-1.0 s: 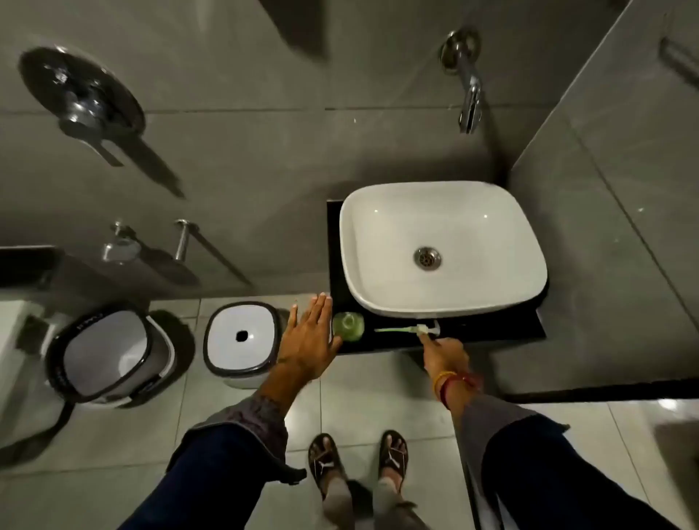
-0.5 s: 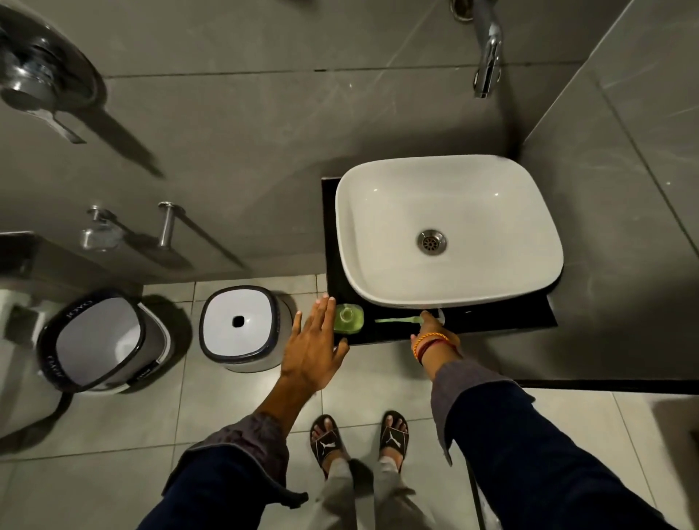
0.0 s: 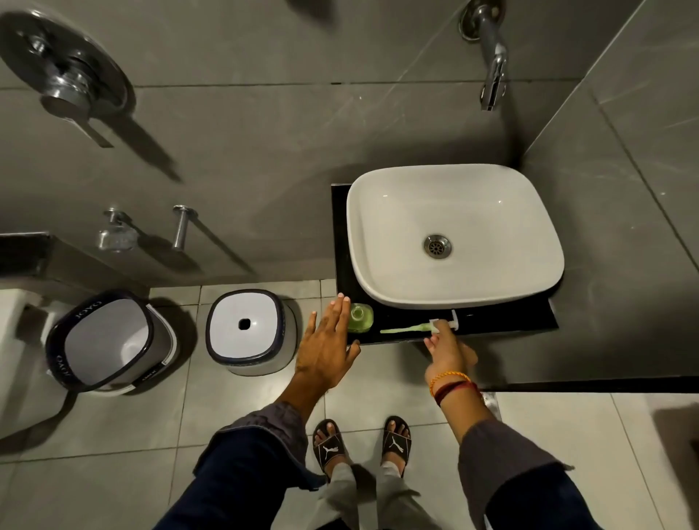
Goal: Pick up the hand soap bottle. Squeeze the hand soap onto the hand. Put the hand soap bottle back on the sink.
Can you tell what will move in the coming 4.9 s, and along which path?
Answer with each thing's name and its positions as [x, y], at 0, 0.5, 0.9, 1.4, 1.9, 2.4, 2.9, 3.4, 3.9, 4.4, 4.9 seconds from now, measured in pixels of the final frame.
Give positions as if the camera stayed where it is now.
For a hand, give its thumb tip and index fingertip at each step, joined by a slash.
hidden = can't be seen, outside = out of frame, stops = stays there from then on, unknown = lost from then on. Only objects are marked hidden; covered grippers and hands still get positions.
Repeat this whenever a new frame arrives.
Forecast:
white soap pump with dip tube: [433, 327] [388, 293] [357, 307] stops
left hand: [359, 339]/[345, 297] [359, 338]/[344, 298] [361, 339]/[345, 301] [362, 337]/[344, 301] [361, 337]/[344, 301] [361, 338]/[344, 302] [363, 342]/[344, 304] [364, 342]/[345, 302] [364, 342]/[341, 302] [360, 340]/[341, 302] [344, 339]/[339, 300]
right hand: [433, 325]/[434, 335] [382, 300]/[397, 288] [352, 314]/[362, 305] [347, 317]/[357, 303] [346, 308]/[364, 309] [345, 303]/[365, 300] [348, 308]/[366, 301] [350, 308]/[366, 302] [366, 329]/[361, 287] [368, 340]/[374, 326] [360, 338]/[365, 306]

